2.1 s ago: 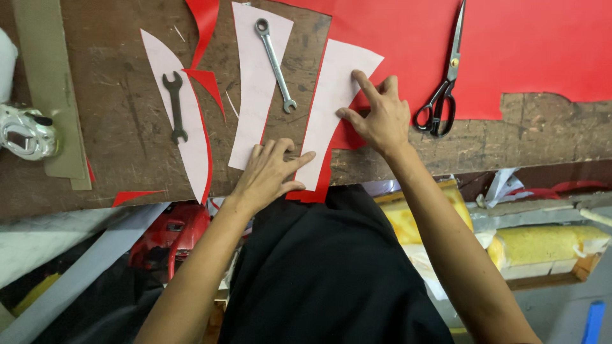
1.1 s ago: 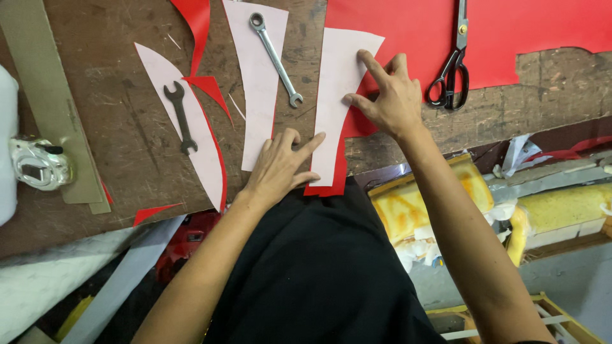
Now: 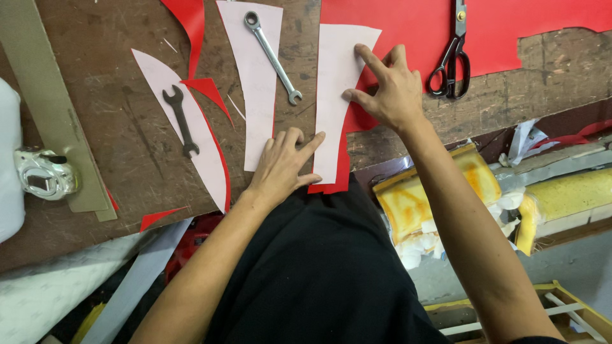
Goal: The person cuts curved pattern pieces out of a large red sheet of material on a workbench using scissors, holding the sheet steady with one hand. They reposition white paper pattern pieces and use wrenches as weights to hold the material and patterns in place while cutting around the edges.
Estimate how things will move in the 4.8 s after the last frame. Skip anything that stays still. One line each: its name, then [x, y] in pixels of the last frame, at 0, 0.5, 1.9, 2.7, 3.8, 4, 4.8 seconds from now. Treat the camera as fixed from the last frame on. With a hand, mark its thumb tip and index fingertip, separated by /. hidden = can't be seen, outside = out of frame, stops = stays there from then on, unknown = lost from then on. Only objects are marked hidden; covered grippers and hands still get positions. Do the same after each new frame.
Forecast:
silver ratchet wrench: [273, 57] [273, 57] [273, 57] [273, 57] [270, 62] [271, 58] [334, 87]
left hand: [318, 179]/[322, 134] [318, 183]/[323, 138] [320, 180]/[325, 134] [246, 117]/[256, 97] [274, 62]/[258, 66] [277, 62]/[259, 63] [322, 89]/[319, 76]
right hand: [345, 99]/[360, 48] [346, 102]/[360, 53] [348, 95]/[365, 48] [383, 76]/[394, 52] [380, 81]/[384, 69] [378, 82]/[382, 69] [404, 78]/[407, 68]

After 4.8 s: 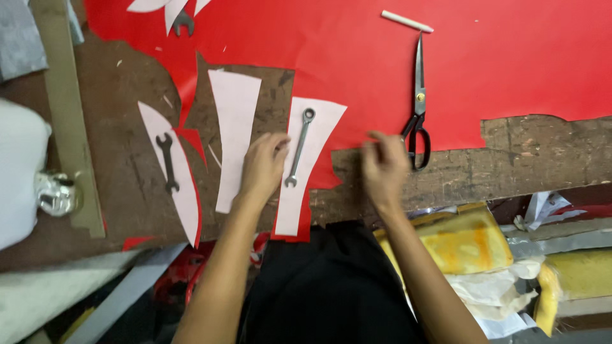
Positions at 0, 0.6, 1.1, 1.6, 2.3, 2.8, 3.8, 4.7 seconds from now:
black-handled scissors: [420, 107] [429, 106] [421, 142] [391, 233] [359, 235] [348, 233] [367, 239] [301, 280]
left hand: [291, 147]/[290, 135] [267, 220]/[267, 213] [297, 233]/[281, 226] [301, 238]/[297, 234] [306, 236]/[300, 233] [307, 237]/[300, 233] [282, 226]/[291, 204] [284, 226]/[292, 199]
right hand: [369, 145]/[372, 137] [412, 143]/[435, 133] [430, 179]/[420, 177] [446, 241]/[422, 231] [391, 255]/[385, 248] [378, 255]/[372, 246] [380, 281]/[366, 269] [292, 317]/[293, 298]

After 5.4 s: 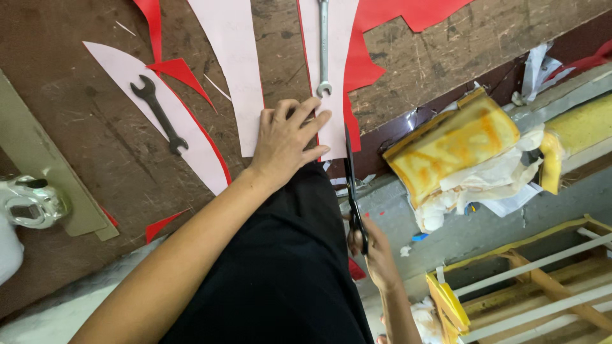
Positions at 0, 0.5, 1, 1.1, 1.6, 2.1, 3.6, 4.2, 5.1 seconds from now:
black-handled scissors: [352, 191] [348, 182] [347, 176] [346, 177] [342, 163] [337, 148] [341, 91] [346, 71] [429, 27]
left hand: [325, 153]/[326, 114] [325, 154]/[321, 109] [319, 115]/[320, 17] [320, 116]/[320, 17] [320, 116]/[321, 20] [319, 116]/[324, 22] [318, 114]/[326, 25] [314, 113]/[325, 28] [319, 115]/[339, 32]
right hand: [354, 233]/[344, 217] [350, 221]/[341, 208] [347, 213]/[338, 202] [346, 213]/[337, 202] [340, 200]/[330, 190] [328, 186]/[319, 182] [329, 131]/[319, 128] [333, 110]/[322, 108] [494, 47]/[472, 38]

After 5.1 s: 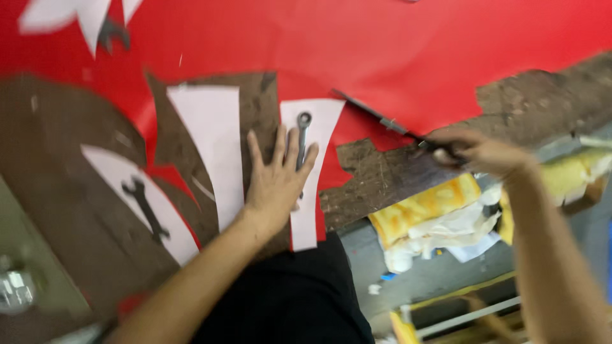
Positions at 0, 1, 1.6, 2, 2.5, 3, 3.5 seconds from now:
white flared paper pattern piece: [309, 161] [310, 160] [309, 165] [310, 165] [308, 163] [302, 168] [295, 146]
silver ratchet wrench: [301, 156] [301, 156] [301, 156] [301, 156] [301, 156] [301, 156] [286, 148]
black-handled scissors: [397, 128] [384, 102] [356, 98] [416, 85] [414, 197] [428, 196] [410, 160]
left hand: [295, 208]/[316, 145] [300, 182]/[315, 143] [301, 185]/[315, 146] [300, 176]/[316, 141] [296, 209]/[318, 142] [290, 208]/[309, 142] [304, 174]/[295, 153]
right hand: [448, 156]/[432, 144] [435, 110]/[415, 105] [415, 102]/[387, 103] [463, 104]/[443, 106] [473, 206]/[440, 207] [470, 219]/[449, 215] [448, 176]/[438, 177]

